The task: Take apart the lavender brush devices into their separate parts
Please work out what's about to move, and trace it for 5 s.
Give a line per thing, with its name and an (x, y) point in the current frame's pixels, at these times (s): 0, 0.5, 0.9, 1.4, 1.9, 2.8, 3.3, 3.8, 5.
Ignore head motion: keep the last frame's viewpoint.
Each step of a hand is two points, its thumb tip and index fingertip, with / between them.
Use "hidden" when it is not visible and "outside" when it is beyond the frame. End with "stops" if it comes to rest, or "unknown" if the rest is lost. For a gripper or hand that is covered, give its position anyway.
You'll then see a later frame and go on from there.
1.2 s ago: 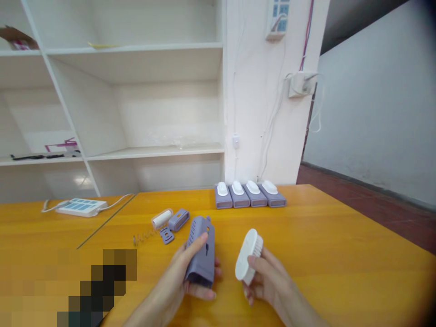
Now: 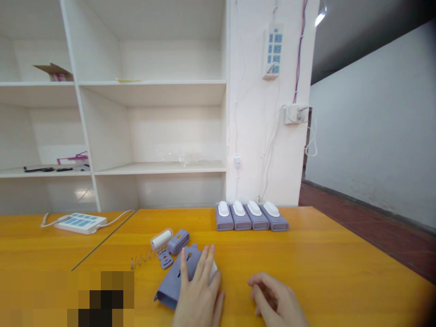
lavender slotted hollow housing: (178, 278) (165, 259) stops
white oval brush head: (212, 270) (195, 255) (187, 259) stops
lavender brush device with white bristles: (224, 216) (224, 216) (224, 216) (224, 216) (222, 212) (264, 302) (264, 307) (278, 300) (268, 306)
translucent pink cap: hidden hidden hidden hidden hidden hidden hidden (211, 297) (198, 262)
white lint roller: hidden hidden hidden hidden hidden hidden (236, 310) (250, 297) (237, 308)
left hand: (219, 287)/(223, 273) (193, 266)/(205, 257) (220, 296)/(227, 286) (217, 285)/(219, 262) unknown
right hand: (251, 286)/(247, 291) (248, 294)/(243, 302) (247, 297)/(240, 302) (226, 251)/(218, 245) (216, 229)/(216, 218) (257, 311)/(255, 281) (268, 325)/(259, 286) outside/(271, 282) outside/(261, 273)

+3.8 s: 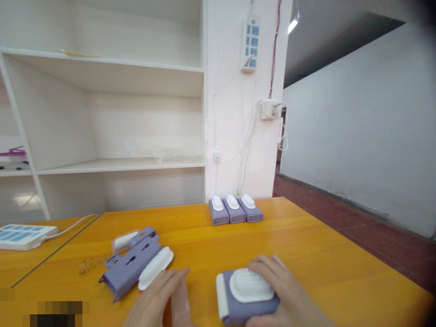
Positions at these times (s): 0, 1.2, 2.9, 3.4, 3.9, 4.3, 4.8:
lavender brush device with white bristles: (249, 293) (238, 302) hidden (256, 320) outside outside outside
translucent pink cap: (181, 303) (167, 267) stops
white lint roller: (222, 296) (207, 310) hidden outside outside outside outside
left hand: (186, 318)/(191, 273) outside/(214, 283) unknown
right hand: outside/(243, 276) (242, 325)/(234, 269) unknown

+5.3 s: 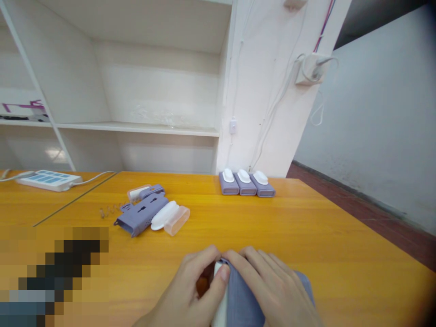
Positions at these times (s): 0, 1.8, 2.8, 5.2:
lavender brush device with white bristles: (264, 296) (268, 275) (274, 272) (256, 275)
white lint roller: (220, 299) (233, 294) (232, 279) (174, 219)
right hand: (241, 283)/(228, 256) (254, 290)/(238, 273) (253, 277)/(242, 262) (266, 258)/(265, 266)

